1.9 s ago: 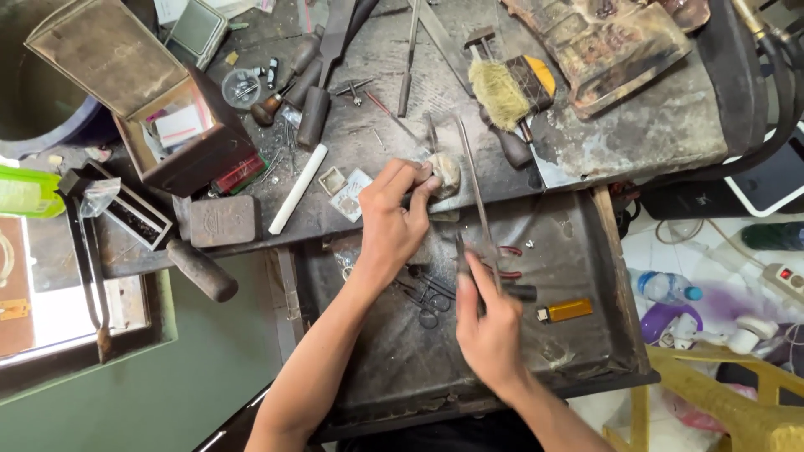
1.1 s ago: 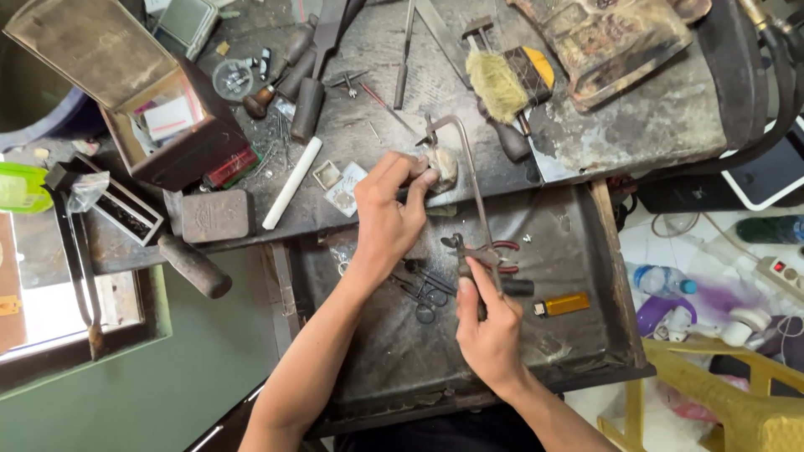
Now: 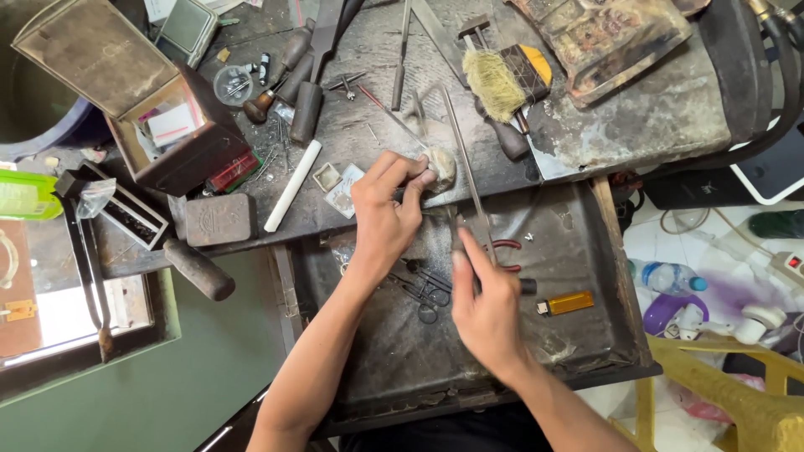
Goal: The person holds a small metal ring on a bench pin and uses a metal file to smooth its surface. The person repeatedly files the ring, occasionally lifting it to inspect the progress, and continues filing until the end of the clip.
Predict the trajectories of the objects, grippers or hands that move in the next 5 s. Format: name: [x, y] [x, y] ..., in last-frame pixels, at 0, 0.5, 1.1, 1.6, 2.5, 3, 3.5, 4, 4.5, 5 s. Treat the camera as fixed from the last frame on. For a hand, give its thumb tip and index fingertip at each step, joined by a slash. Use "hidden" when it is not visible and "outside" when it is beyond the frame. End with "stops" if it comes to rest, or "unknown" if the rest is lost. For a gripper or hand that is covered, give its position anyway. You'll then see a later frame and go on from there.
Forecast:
jeweler's saw with metal frame: [470, 178] [483, 206] [470, 171] [480, 207] [476, 206] [473, 188] [480, 212] [470, 169] [471, 178] [478, 214]
right hand: [460, 260]/[456, 235] [471, 288]/[469, 263] [452, 254]/[456, 220] [461, 289]/[464, 261] [460, 283]/[466, 258] [457, 270]/[460, 242] [463, 288]/[463, 263] [457, 248]/[453, 222] [447, 255]/[447, 230] [453, 288]/[454, 264]

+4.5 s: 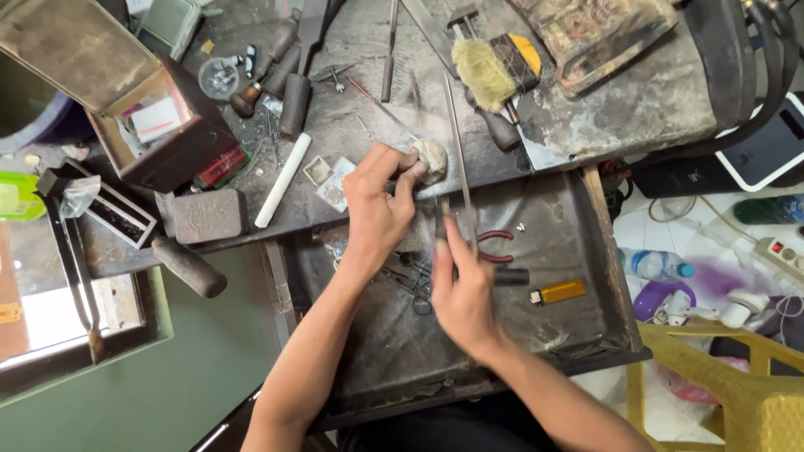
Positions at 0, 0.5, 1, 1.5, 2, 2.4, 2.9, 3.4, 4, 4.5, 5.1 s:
jeweler's saw with metal frame: [462, 169] [470, 206] [491, 148] [482, 77] [507, 92] [502, 99] [495, 101] [445, 120] [390, 165] [400, 167] [493, 95]
small silver ring: [417, 158] [417, 158] [415, 159] [427, 181] [437, 191] [439, 193] [385, 175] stops
white wax candle stick: [283, 180] [283, 180] [283, 180] [283, 180] [283, 180] [283, 180] [283, 180] [288, 166] [336, 163] [379, 182] [291, 171]
left hand: [423, 160]/[415, 168] [423, 162]/[415, 170] [421, 160]/[416, 164] [421, 190]/[415, 178] [430, 201]/[419, 169] [435, 204]/[420, 173] [388, 178]/[382, 158] [285, 182]/[280, 174] [325, 169]/[335, 162] [372, 190]/[379, 185] [358, 178]/[351, 144]
right hand: [439, 248]/[439, 222] [447, 281]/[447, 256] [466, 252]/[473, 217] [437, 188]/[451, 157] [446, 199]/[463, 167] [443, 199]/[460, 170] [444, 201]/[458, 172] [440, 212]/[444, 191] [412, 224]/[408, 210] [422, 220]/[415, 204] [476, 223]/[476, 182]

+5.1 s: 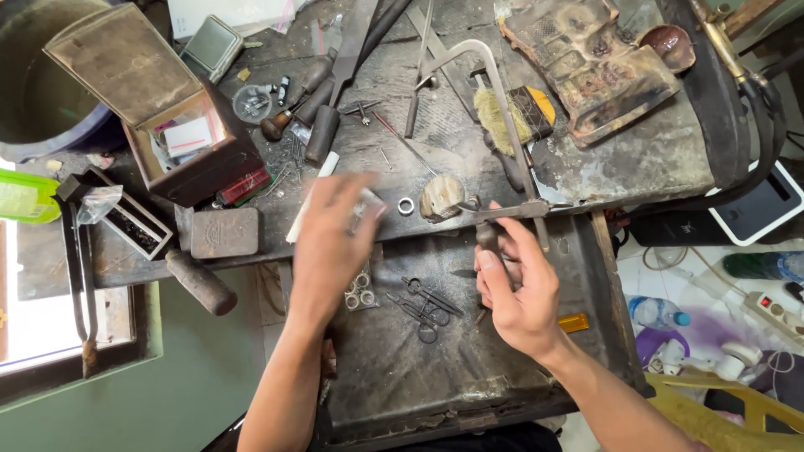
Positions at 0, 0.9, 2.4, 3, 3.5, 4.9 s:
jeweler's saw with metal frame: [515, 141] [481, 191] [483, 199] [492, 221] [487, 212] [492, 229]
small silver ring: [406, 206] [438, 193] stops
left hand: [379, 207]/[376, 175] [442, 197]/[440, 188] [444, 197]/[439, 202] [438, 195]/[429, 209] stops
right hand: [492, 259]/[494, 219] [475, 275]/[469, 256] [471, 281]/[469, 254] [476, 303]/[473, 271] [472, 297]/[474, 265] [479, 317]/[477, 290]

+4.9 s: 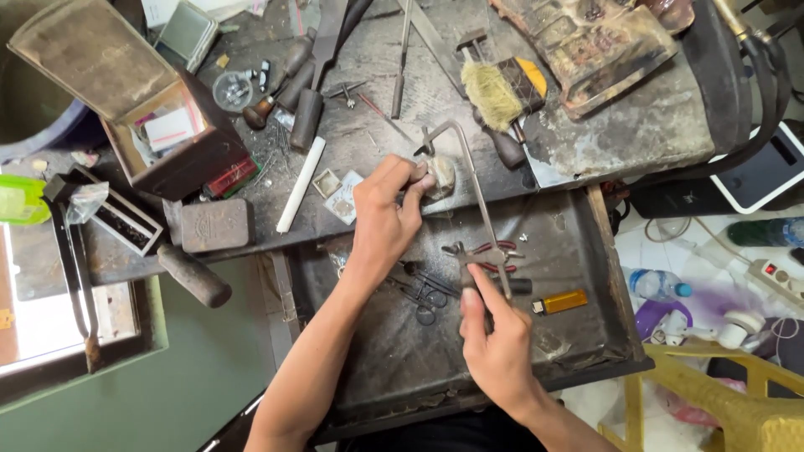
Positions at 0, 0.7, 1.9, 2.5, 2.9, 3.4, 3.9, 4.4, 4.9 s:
jeweler's saw with metal frame: [484, 207] [475, 193] [466, 147] [478, 202] [475, 188] [469, 154] [478, 211] [474, 187] [472, 155]
right hand: [474, 297]/[471, 270] [455, 278]/[459, 249] [456, 239]/[452, 211] [461, 285]/[465, 255] [458, 270]/[460, 241] [452, 244]/[448, 216] [461, 295]/[460, 268] [456, 270]/[456, 240] [448, 249]/[452, 218]

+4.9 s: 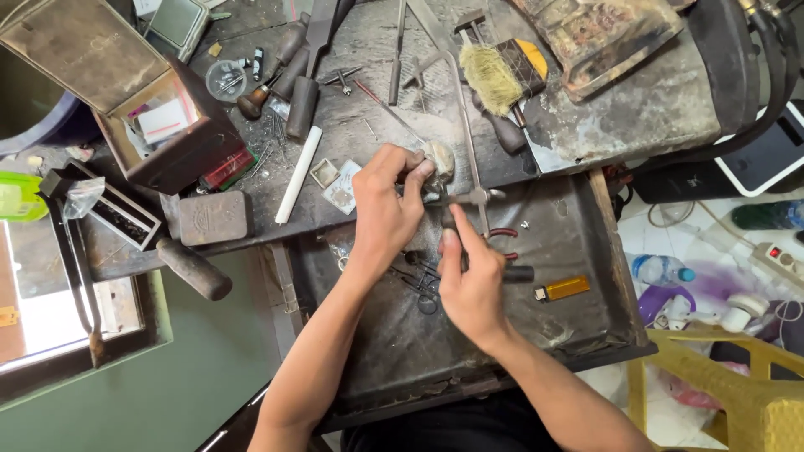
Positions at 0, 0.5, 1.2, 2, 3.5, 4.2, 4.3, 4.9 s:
jeweler's saw with metal frame: [470, 141] [481, 202] [479, 184] [470, 170] [477, 192] [478, 208] [473, 170] [475, 208]
right hand: [447, 237]/[451, 206] [462, 289]/[467, 261] [464, 270]/[462, 243] [459, 255]/[457, 227] [456, 271]/[455, 243] [452, 287]/[457, 259] [451, 252]/[450, 224] [445, 278]/[448, 251]

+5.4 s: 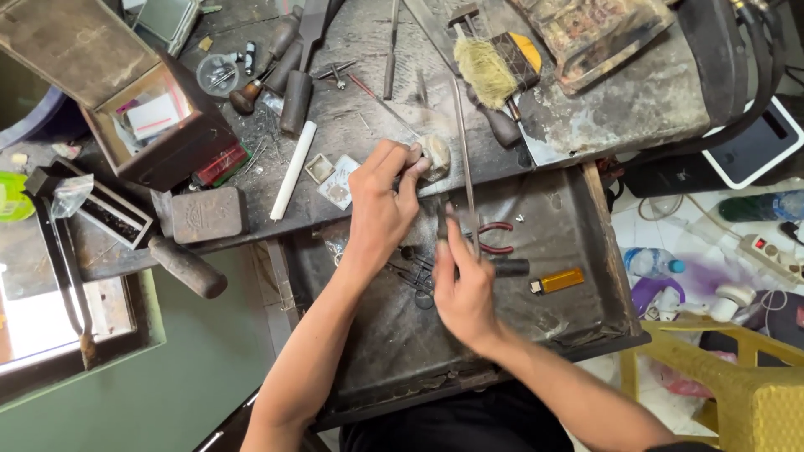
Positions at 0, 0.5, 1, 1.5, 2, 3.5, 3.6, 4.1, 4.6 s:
jeweler's saw with metal frame: [466, 166] [466, 163] [466, 190] [468, 140] [460, 140] [460, 131] [462, 139] [475, 182] [464, 134]
right hand: [446, 247]/[443, 219] [433, 248]/[432, 218] [448, 270]/[447, 245] [461, 233]/[457, 208] [461, 233]/[456, 210] [460, 232]/[456, 203] [464, 232]/[457, 208] [462, 262]/[467, 237] [458, 227]/[453, 204]

